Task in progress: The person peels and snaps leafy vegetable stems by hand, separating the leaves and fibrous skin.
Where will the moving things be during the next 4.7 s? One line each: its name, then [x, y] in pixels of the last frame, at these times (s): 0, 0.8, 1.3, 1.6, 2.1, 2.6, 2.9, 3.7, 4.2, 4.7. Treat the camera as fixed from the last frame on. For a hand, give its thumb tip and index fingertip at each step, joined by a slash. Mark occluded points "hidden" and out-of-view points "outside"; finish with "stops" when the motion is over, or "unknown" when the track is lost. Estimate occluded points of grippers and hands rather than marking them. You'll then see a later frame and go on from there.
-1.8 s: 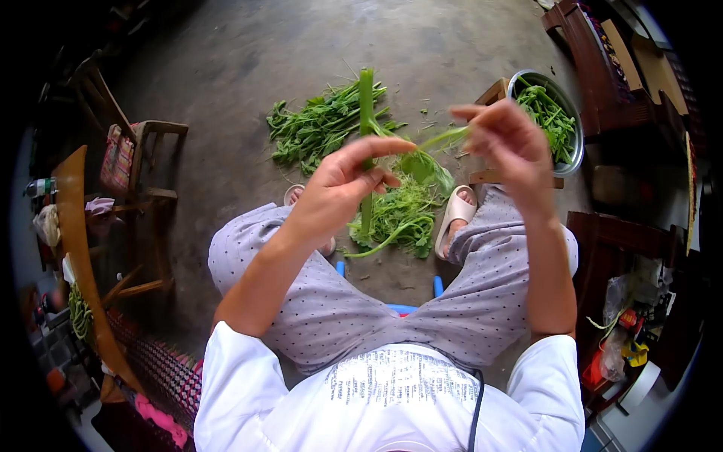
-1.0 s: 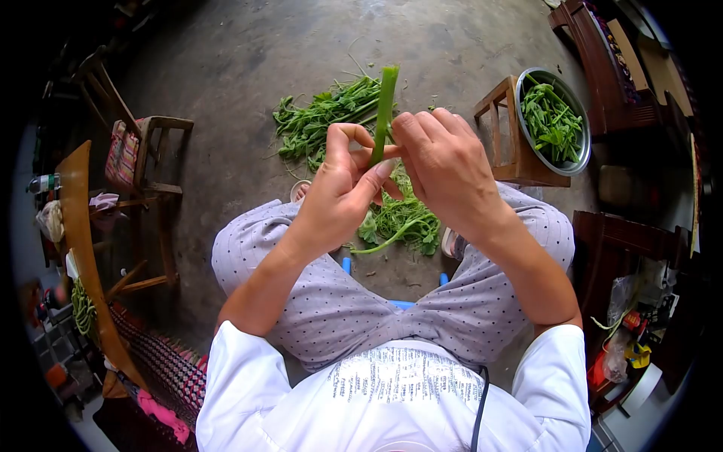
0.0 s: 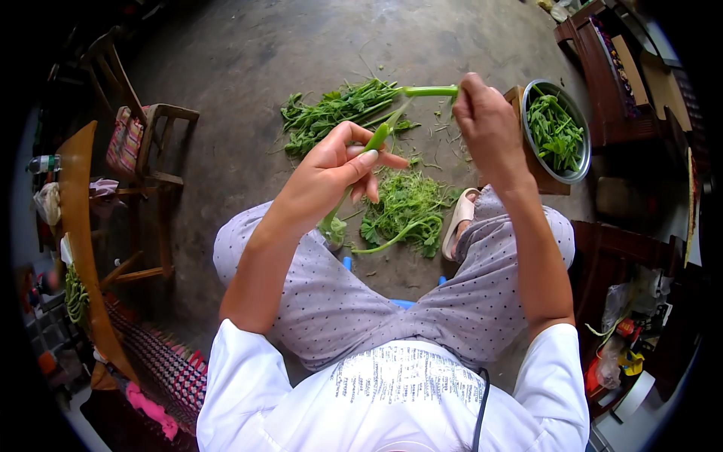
thick leafy green stem: [359, 164] [358, 144] [387, 154] [398, 159] [367, 142] [343, 135] [350, 136] [366, 119] [324, 104] [247, 110]
thin green side stalk: hidden hidden hidden hidden hidden [402, 167] [409, 171] hidden hidden [449, 114]
left hand: [377, 150]/[381, 147] [357, 146]/[366, 126] [395, 138]/[406, 108] [395, 134]/[407, 102] [350, 102]/[360, 77] [285, 89]/[297, 58] [296, 89]/[310, 59] [346, 107]/[357, 93] [283, 90]/[296, 76] [191, 105]/[198, 90]
right hand: [452, 101]/[460, 101] [448, 148]/[447, 130] [437, 118]/[427, 136] [432, 112]/[426, 133] [417, 177]/[417, 172] [418, 137]/[425, 148] [390, 174]/[394, 163] [425, 154]/[420, 142] [452, 137]/[448, 130] [482, 122]/[485, 118]

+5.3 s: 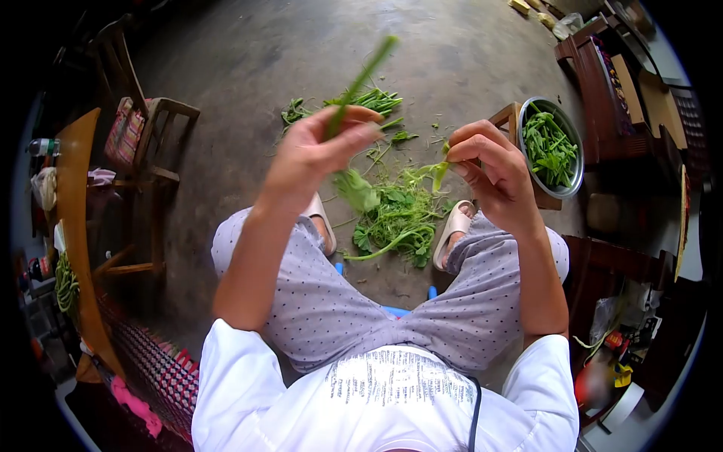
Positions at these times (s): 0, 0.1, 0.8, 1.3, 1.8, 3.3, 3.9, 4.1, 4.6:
thick leafy green stem: [337, 122] [362, 142] [378, 142] [382, 128] [380, 123] [346, 114] [269, 114] [264, 112] [289, 119]
thin green side stalk: [435, 171] [427, 169] [422, 162] [424, 157] [426, 153] [389, 136] [337, 119] [328, 115] [364, 114]
left hand: [365, 131]/[368, 115] [400, 157]/[403, 137] [418, 170]/[415, 156] [418, 158]/[414, 148] [417, 155]/[413, 143] [367, 110]/[380, 109] [285, 93]/[293, 83] [283, 92]/[291, 81] [318, 102]/[320, 75]
right hand: [459, 165]/[454, 159] [453, 165]/[448, 158] [432, 164]/[430, 161] [435, 157]/[431, 156] [443, 151]/[431, 148] [434, 182]/[437, 174] [473, 207]/[481, 199] [461, 183]/[471, 172] [406, 163]/[400, 155]

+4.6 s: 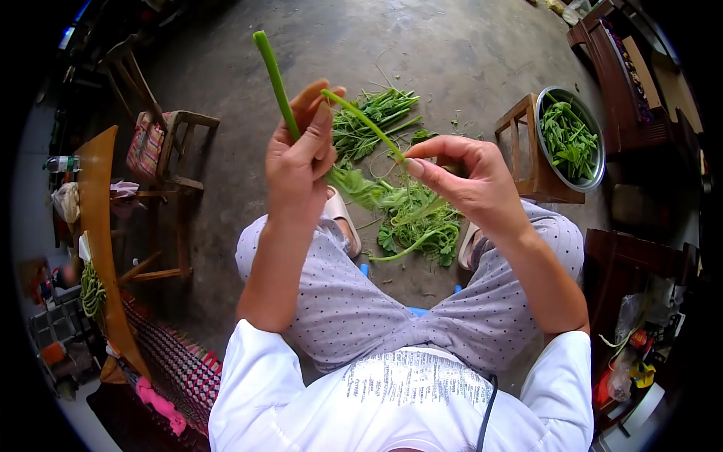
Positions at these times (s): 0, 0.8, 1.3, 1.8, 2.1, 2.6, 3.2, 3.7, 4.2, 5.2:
thick leafy green stem: [294, 131] [354, 148] [363, 154] [376, 165] [372, 189] [360, 192] [365, 182] [343, 161] [358, 150] [420, 160]
short green stem segment: hidden [444, 178] [447, 173] [474, 151] [513, 124] [489, 156] [461, 184] [512, 222] hidden hidden
thin green side stalk: [366, 121] [387, 120] [402, 127] [421, 145] [426, 177] [414, 183] [413, 164] [375, 139] [391, 125] hidden
left hand: [320, 112]/[320, 85] [393, 142]/[393, 140] [400, 151]/[402, 154] [411, 171]/[409, 175] [401, 206]/[403, 207] [387, 218]/[391, 218] [398, 193]/[404, 191] [373, 162]/[382, 163] [396, 148]/[399, 149] [402, 116]/[436, 113]
right hand: [412, 167]/[407, 159] [422, 174]/[425, 168] [424, 169]/[430, 159] [453, 143]/[457, 135] [491, 111]/[495, 105] [461, 161]/[446, 142] [431, 193]/[432, 185] [498, 258]/[491, 252] [450, 195]/[446, 184] [444, 207]/[437, 198]

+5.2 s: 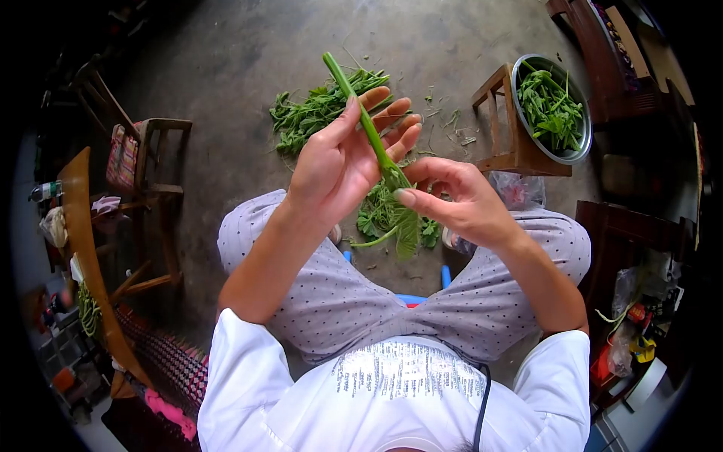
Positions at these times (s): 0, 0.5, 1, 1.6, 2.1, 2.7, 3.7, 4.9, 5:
thick leafy green stem: [376, 145] [372, 139] [368, 164] [357, 144] [344, 130] [333, 128] [312, 119] [307, 134] [313, 125]
left hand: [352, 99]/[391, 91] [380, 138]/[402, 104] [362, 138]/[391, 112] [344, 132]/[362, 123] [340, 132]/[350, 121] [354, 139]/[352, 118] [299, 110]/[306, 95] [309, 145]/[299, 113] [310, 137]/[303, 107]
right hand: [407, 194]/[400, 184] [417, 161]/[416, 135] [488, 71]/[470, 74] [383, 165]/[380, 162] [388, 160]/[387, 136] [376, 148]/[382, 138] [403, 141]/[403, 130] [387, 172]/[374, 148] [383, 181]/[378, 156]

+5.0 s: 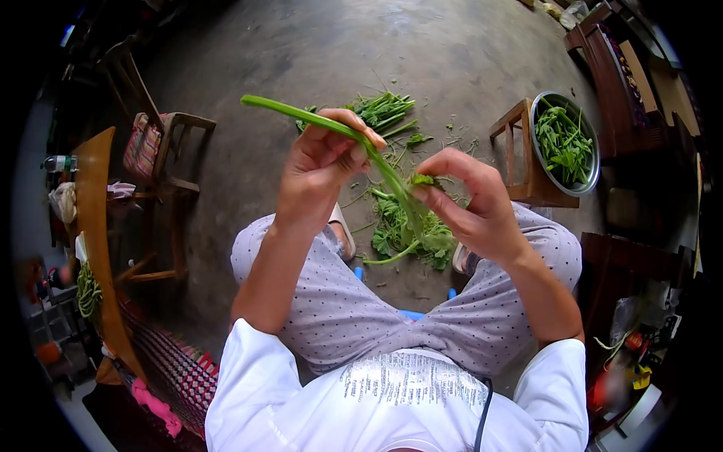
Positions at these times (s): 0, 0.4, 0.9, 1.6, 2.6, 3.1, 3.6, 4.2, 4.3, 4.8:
thick leafy green stem: [364, 141] [369, 136] [373, 135] [379, 147] [383, 149] [384, 152] [398, 167] [393, 155] stops
left hand: [360, 152]/[357, 124] [344, 138]/[348, 110] [339, 139]/[362, 102] [399, 166]/[392, 140] [409, 171]/[398, 144] [408, 180]/[402, 145] [409, 182]/[406, 152] [405, 170]/[398, 136] stops
right hand: [419, 199]/[417, 176] [441, 184]/[448, 155] [449, 174]/[445, 161] [427, 189]/[427, 181] [429, 190]/[430, 184] [444, 170]/[443, 167] [494, 141]/[494, 126] [438, 192]/[438, 180] [436, 190]/[436, 179] [433, 185]/[434, 178]

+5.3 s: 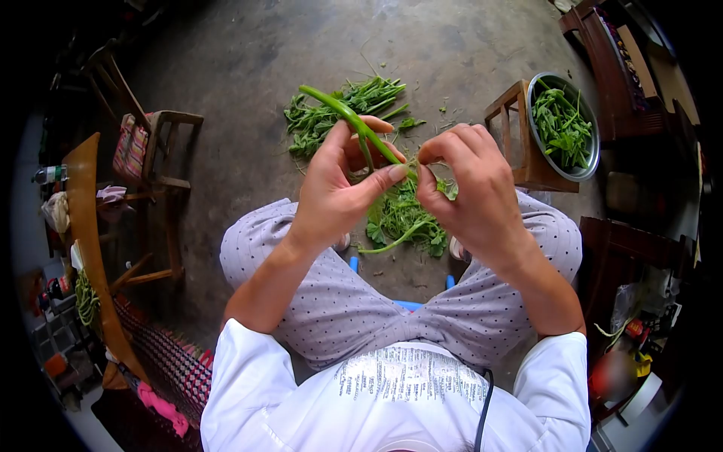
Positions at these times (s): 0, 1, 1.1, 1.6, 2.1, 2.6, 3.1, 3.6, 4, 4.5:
left hand: [403, 171]/[388, 128] [395, 163]/[380, 117] [396, 162]/[380, 115] [398, 162]/[380, 120] [401, 167]/[382, 120] [399, 171]/[386, 116] [392, 165]/[376, 108] [400, 166]/[379, 110] [403, 166]/[379, 112] [406, 168]/[383, 116]
right hand: [426, 169]/[433, 161] [435, 175]/[436, 165] [430, 178]/[431, 168] [419, 177]/[427, 171] [427, 168]/[433, 158] [493, 113]/[490, 109] [441, 188]/[434, 170] [429, 176]/[432, 165] stops

